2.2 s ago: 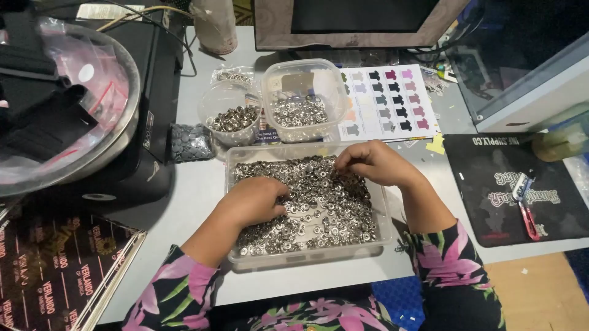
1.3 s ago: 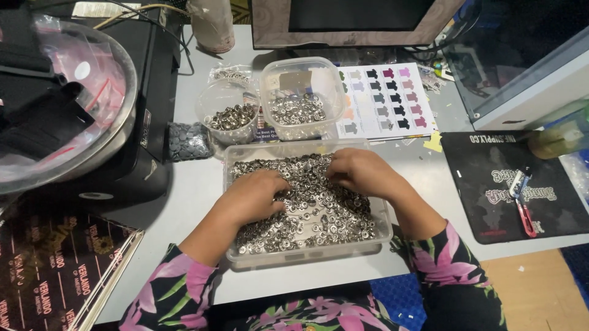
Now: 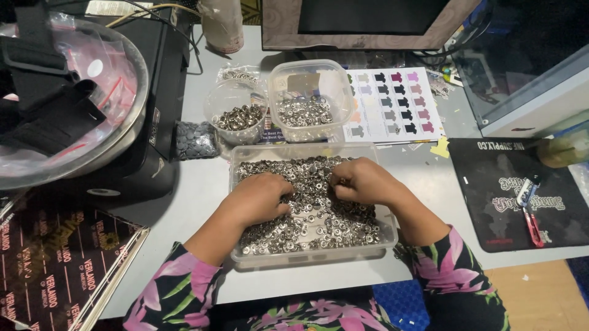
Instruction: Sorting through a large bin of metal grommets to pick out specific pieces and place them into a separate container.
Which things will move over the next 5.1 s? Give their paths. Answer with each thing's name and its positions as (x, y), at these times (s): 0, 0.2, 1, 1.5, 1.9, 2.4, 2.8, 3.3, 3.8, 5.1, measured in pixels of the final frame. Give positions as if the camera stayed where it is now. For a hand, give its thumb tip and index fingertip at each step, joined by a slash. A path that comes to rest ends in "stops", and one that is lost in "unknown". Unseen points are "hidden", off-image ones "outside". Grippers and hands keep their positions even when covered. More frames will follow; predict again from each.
small silver grommet: (332, 184) (345, 154) (331, 106) hidden hidden hidden hidden hidden hidden hidden
left hand: (289, 210)/(291, 193) (289, 209)/(291, 196) (282, 195)/(288, 182) (270, 182)/(281, 183) (270, 187)/(281, 179) (270, 195)/(280, 184) (273, 198)/(281, 185) (274, 199)/(280, 188) (276, 198)/(282, 185) (279, 201)/(281, 187)
right hand: (338, 188)/(335, 187) (353, 157)/(346, 158) (340, 114)/(331, 108) (323, 184)/(299, 177) (342, 215)/(321, 223) (364, 207)/(361, 217) (363, 197)/(341, 195) (363, 180)/(350, 178) (361, 236)/(343, 229) (347, 189)/(334, 186)

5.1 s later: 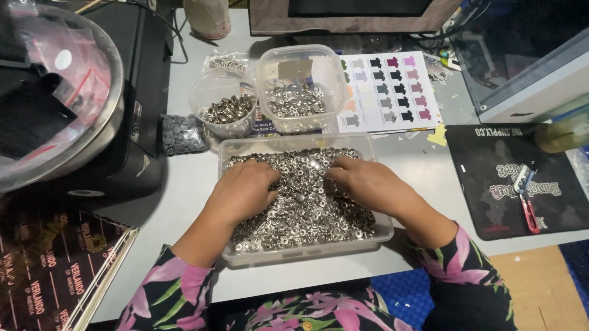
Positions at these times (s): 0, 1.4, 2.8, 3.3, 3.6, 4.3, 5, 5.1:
pile of silver metal grommets: (300, 200) (293, 189) (290, 193) (295, 199) stops
left hand: (274, 196)/(275, 181) (353, 222)/(365, 231) (328, 190)/(324, 191) (313, 182)/(320, 169) (328, 179)/(341, 169) (350, 179)/(356, 161) (343, 180)/(342, 184) (353, 181)/(356, 184)
right hand: (344, 182)/(330, 179) (359, 162)/(356, 163) (361, 163)/(357, 162) (369, 155)/(357, 151) (369, 154)/(356, 151) (370, 152)/(358, 135) stops

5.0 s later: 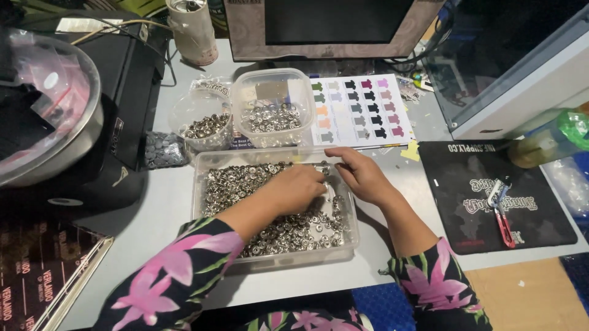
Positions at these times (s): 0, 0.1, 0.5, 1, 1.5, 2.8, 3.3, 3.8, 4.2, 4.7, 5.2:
small silver grommet: hidden hidden hidden hidden hidden hidden (308, 185) (286, 112) hidden hidden hidden
left hand: (314, 194)/(314, 198) (323, 195)/(327, 198) (288, 207)/(295, 214) (311, 203)/(333, 173) (281, 223)/(288, 210) (316, 203)/(314, 193) (307, 192)/(306, 190) (281, 123)/(285, 115) (328, 172)/(327, 167) (318, 203)/(315, 204) (332, 203)/(329, 205)
right hand: (339, 165)/(327, 152) (339, 166)/(327, 153) (339, 165)/(327, 155) (364, 147)/(360, 126) (357, 151)/(348, 137) (347, 155)/(339, 144) stops

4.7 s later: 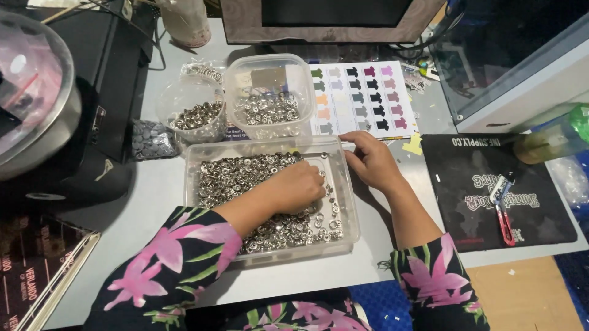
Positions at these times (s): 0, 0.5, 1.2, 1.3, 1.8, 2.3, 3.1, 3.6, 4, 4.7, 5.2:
pile of silver metal grommets: (260, 202) (259, 201) (255, 198) (255, 198) (258, 201) (259, 208) (249, 212) (243, 211) (256, 208) (252, 210) (254, 212)
left hand: (316, 197)/(313, 198) (331, 198)/(328, 200) (334, 210)/(331, 210) (330, 201)/(328, 200) (311, 171)/(313, 174) (256, 166)/(262, 163) (216, 159)/(225, 154) (210, 158)/(217, 155) (211, 157)/(217, 152) (211, 160)/(218, 157) (211, 160)/(218, 158)
right hand: (345, 152)/(340, 138) (346, 152)/(340, 139) (347, 152)/(341, 139) (346, 153)/(341, 139) (346, 153)/(340, 138) (348, 151)/(342, 137) (229, 234)/(219, 197) (273, 203)/(264, 204) (312, 185)/(308, 194) (272, 173)/(261, 173) (265, 185)/(258, 184)

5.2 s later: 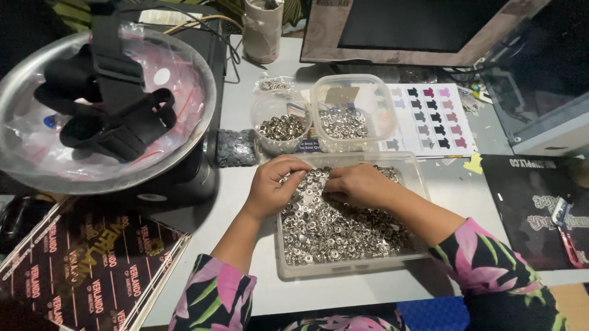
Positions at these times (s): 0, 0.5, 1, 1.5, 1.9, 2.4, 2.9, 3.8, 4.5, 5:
pile of silver metal grommets: (342, 221) (342, 218) (343, 219) (343, 218) (343, 218) (345, 210) (350, 215) (349, 217) (352, 217) (354, 208)
small silver grommet: hidden hidden (323, 192) (334, 164) hidden hidden hidden hidden hidden hidden
right hand: (335, 196)/(328, 194) (330, 196)/(328, 192) (328, 197)/(325, 195) (342, 169)/(339, 168) (350, 147)/(343, 143) (329, 247)/(304, 241) (359, 176)/(354, 183) (329, 216)/(328, 211) (329, 205)/(326, 194) (313, 247)/(309, 247)

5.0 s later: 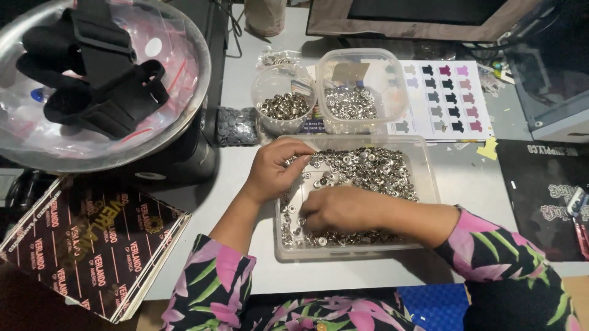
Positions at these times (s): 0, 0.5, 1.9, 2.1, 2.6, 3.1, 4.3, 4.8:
pile of silver metal grommets: (357, 193) (356, 200) (360, 200) (355, 198) (360, 190) (368, 196) (366, 193) (362, 195)
left hand: (309, 154)/(315, 152) (310, 155)/(315, 153) (309, 156)/(315, 152) (309, 154)/(314, 152) (309, 154)/(314, 152) (310, 155)/(315, 152) (305, 156)/(312, 153) (294, 146)/(302, 142)
right hand: (313, 230)/(310, 230) (353, 170)/(352, 177) (364, 126)/(357, 121) (306, 222)/(306, 199) (318, 237)/(314, 241) (373, 169)/(373, 177) (311, 184)/(301, 182) (325, 166)/(310, 166)

